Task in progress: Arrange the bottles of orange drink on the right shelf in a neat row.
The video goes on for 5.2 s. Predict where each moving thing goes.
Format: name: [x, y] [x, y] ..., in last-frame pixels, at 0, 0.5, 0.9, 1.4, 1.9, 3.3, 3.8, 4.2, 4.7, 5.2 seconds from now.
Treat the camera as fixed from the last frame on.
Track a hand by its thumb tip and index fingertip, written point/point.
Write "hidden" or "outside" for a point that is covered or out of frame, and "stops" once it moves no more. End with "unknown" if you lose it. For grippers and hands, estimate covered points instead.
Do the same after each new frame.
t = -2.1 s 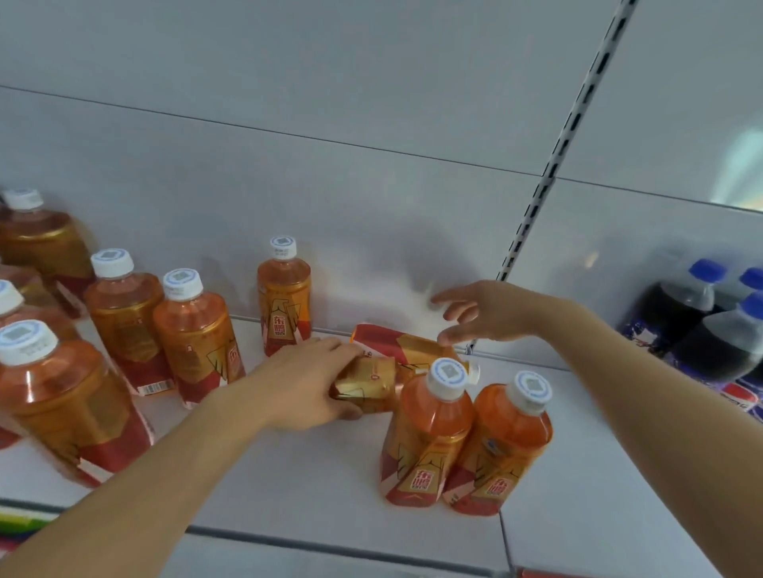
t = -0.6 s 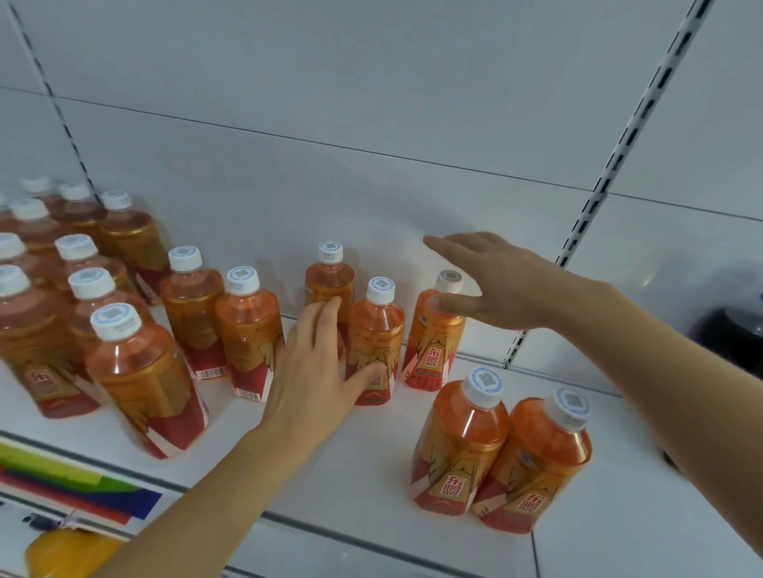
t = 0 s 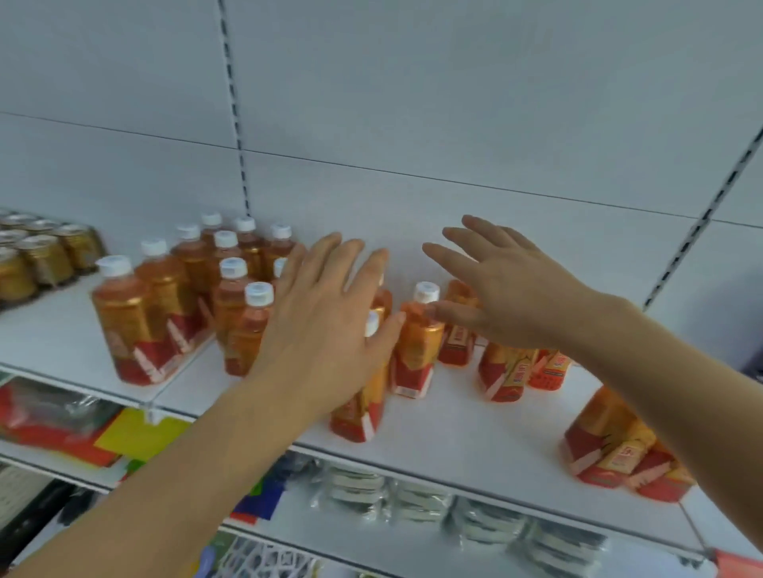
orange drink bottle: [231, 304] [231, 304] [229, 313] [248, 278] [256, 286] [267, 261] stops
orange drink bottle: [283, 269] [283, 269] [290, 288] [321, 286] [311, 277] [313, 263] stops
orange drink bottle: [250, 331] [250, 331] [250, 331] [250, 331] [250, 331] [226, 330] [184, 303] [185, 302] [187, 300] [198, 263]
orange drink bottle: [293, 313] [293, 313] [293, 313] [293, 313] [293, 313] [303, 344] [249, 325] [240, 316] [238, 314] [242, 288]
left hand: [394, 310]/[373, 256] [235, 267]/[242, 238] [250, 283]/[235, 281] [274, 255]/[249, 245] [278, 264]/[263, 252] [241, 299]/[254, 291] [206, 270]/[228, 266] [211, 278]/[232, 266] [213, 284]/[218, 268] [233, 258]/[251, 241]
right hand: [429, 304]/[425, 241] [295, 259]/[295, 218] [291, 286]/[285, 273] [326, 262]/[325, 250] [320, 251]/[318, 239] [291, 310]/[305, 294] [245, 293]/[267, 283] [237, 280]/[255, 264] [236, 311]/[253, 256] [251, 277]/[287, 235]

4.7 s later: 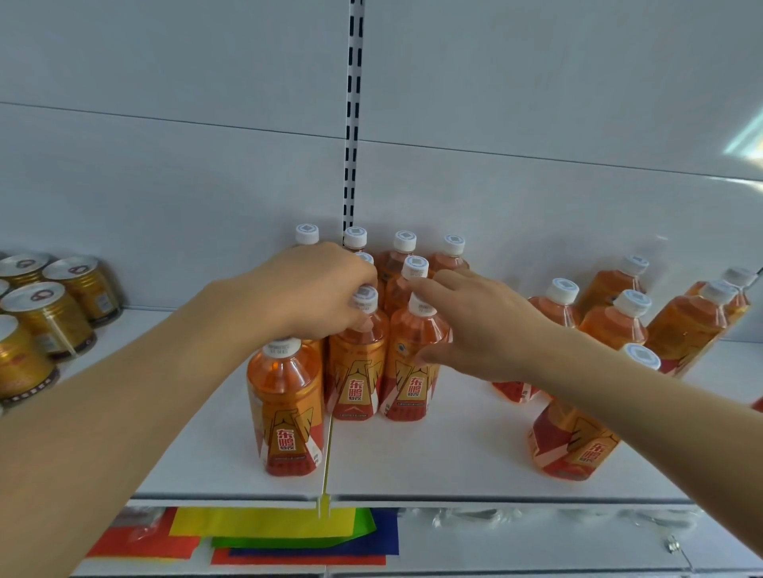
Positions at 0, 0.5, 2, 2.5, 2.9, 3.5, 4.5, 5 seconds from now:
orange drink bottle: [613, 287] [613, 287] [613, 287] [613, 287] [613, 287] [613, 287] [613, 287] [597, 323]
orange drink bottle: [616, 324] [616, 324] [616, 324] [616, 324] [616, 324] [616, 324] [606, 361] [551, 352]
orange drink bottle: [539, 334] [539, 334] [430, 428] [358, 419] [357, 416] [355, 390] stops
orange drink bottle: [581, 431] [581, 431] [507, 422] [424, 410] [424, 410] stops
orange drink bottle: [356, 358] [366, 310] stops
orange drink bottle: [412, 360] [421, 329] stops
left hand: [372, 327]/[362, 303] [435, 299]/[431, 268] [451, 374]/[440, 351] [371, 361]/[367, 344] [369, 361]/[362, 343] [405, 346]/[408, 295] [629, 311]/[606, 302] [558, 302]/[525, 297]
right hand: [411, 357]/[403, 281] [471, 322]/[470, 255] [520, 429]/[503, 326] [427, 422]/[418, 323] [422, 422]/[417, 321] [427, 425]/[437, 309] [635, 285]/[627, 239] [597, 282]/[581, 263]

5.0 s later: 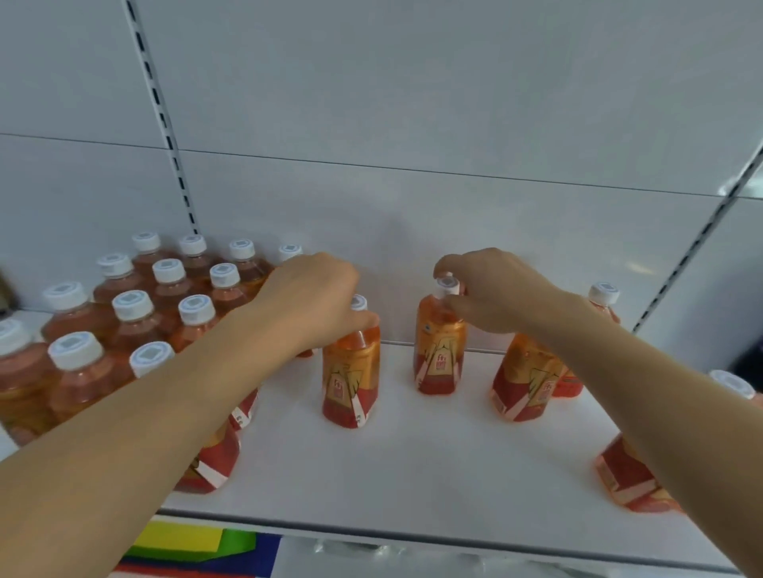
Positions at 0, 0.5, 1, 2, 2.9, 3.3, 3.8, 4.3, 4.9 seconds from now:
orange drink bottle: [528, 375] [528, 375] [528, 375] [528, 375] [540, 373] [507, 379] [299, 385] [262, 376] [265, 381]
orange drink bottle: [590, 328] [590, 328] [590, 328] [590, 328] [586, 343] [558, 360] [366, 363] [329, 342] [330, 342]
orange drink bottle: [440, 340] [416, 345] [350, 321] [342, 284] stops
orange drink bottle: [351, 367] [337, 362] [288, 340] [278, 336] [287, 300] stops
left hand: [375, 315]/[338, 308] [352, 323]/[354, 305] [299, 297]/[278, 289] [310, 294]/[304, 264] [564, 332]/[549, 310] [507, 332]/[493, 315] [310, 342]/[306, 336] [273, 330]/[262, 322] [284, 345]/[261, 327]
right hand: [444, 296]/[437, 275] [411, 339]/[405, 279] [342, 307]/[347, 262] [343, 296]/[351, 233] [583, 324]/[566, 283] [539, 326]/[520, 300] [359, 316]/[354, 289] [327, 297]/[327, 279] [336, 340]/[336, 275]

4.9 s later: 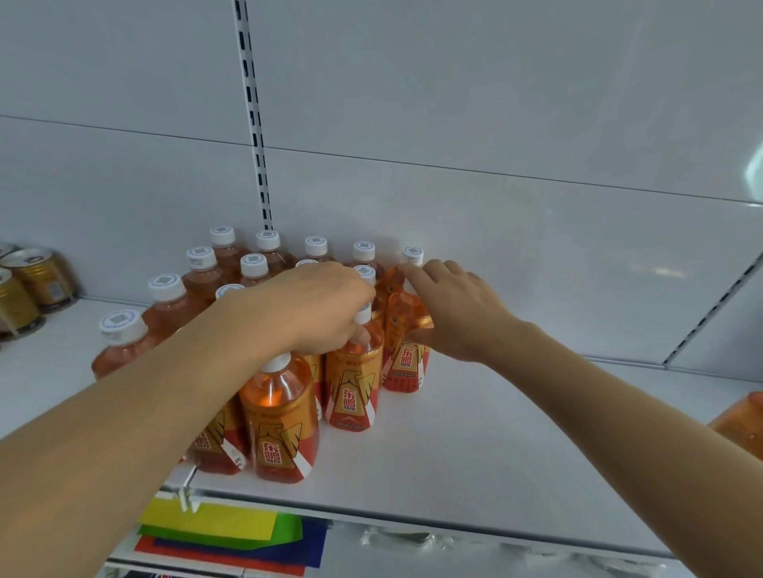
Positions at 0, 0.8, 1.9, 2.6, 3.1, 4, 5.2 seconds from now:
orange drink bottle: [354, 375] [358, 330] stops
orange drink bottle: [405, 340] [416, 295] stops
orange drink bottle: [704, 454] [704, 454] [634, 450] [381, 434] [349, 425] stops
orange drink bottle: outside outside outside [459, 436] [413, 385] [414, 332] [414, 332]
left hand: [368, 341]/[349, 323] [491, 339]/[485, 293] [720, 460]/[720, 372] [408, 440]/[406, 338] [366, 419]/[374, 322] [416, 380]/[383, 280] [460, 304]/[433, 261]
right hand: [408, 338]/[406, 274] [549, 330]/[555, 270] [757, 463]/[746, 362] [447, 415]/[458, 323] [411, 374]/[422, 299] [430, 369]/[463, 292] [424, 412]/[427, 308]

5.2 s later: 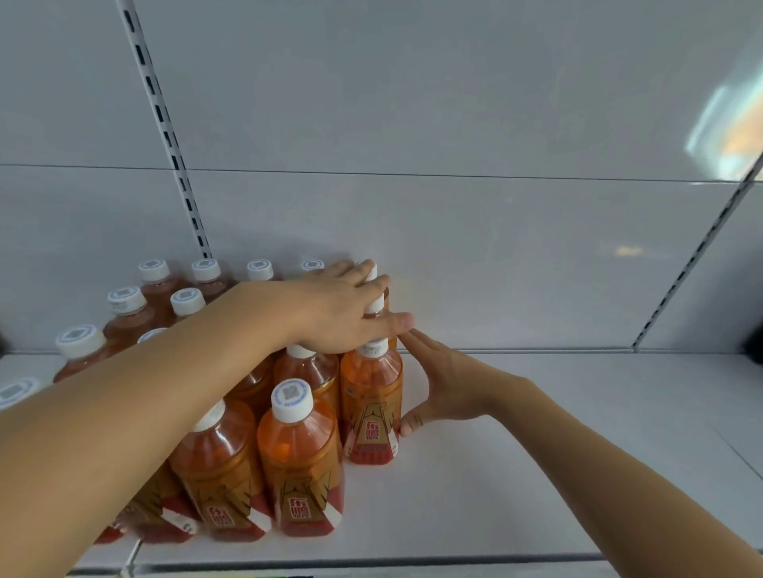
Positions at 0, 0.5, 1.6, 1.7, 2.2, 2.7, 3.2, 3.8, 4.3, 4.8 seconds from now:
left hand: [414, 320]/[387, 273] [406, 316]/[389, 268] [230, 481]/[237, 338] [230, 485]/[236, 336] [141, 483]/[151, 337] [75, 490]/[67, 337] [2, 493]/[83, 356] [62, 386]/[94, 329] [64, 364]/[125, 308] [107, 336]/[154, 288]
right hand: [394, 436]/[389, 321] [391, 432]/[379, 319] [306, 503]/[301, 364] [304, 503]/[298, 361] [237, 510]/[230, 377] [152, 503]/[154, 369] outside/[69, 317] outside/[82, 292] outside/[86, 296] outside/[96, 301]

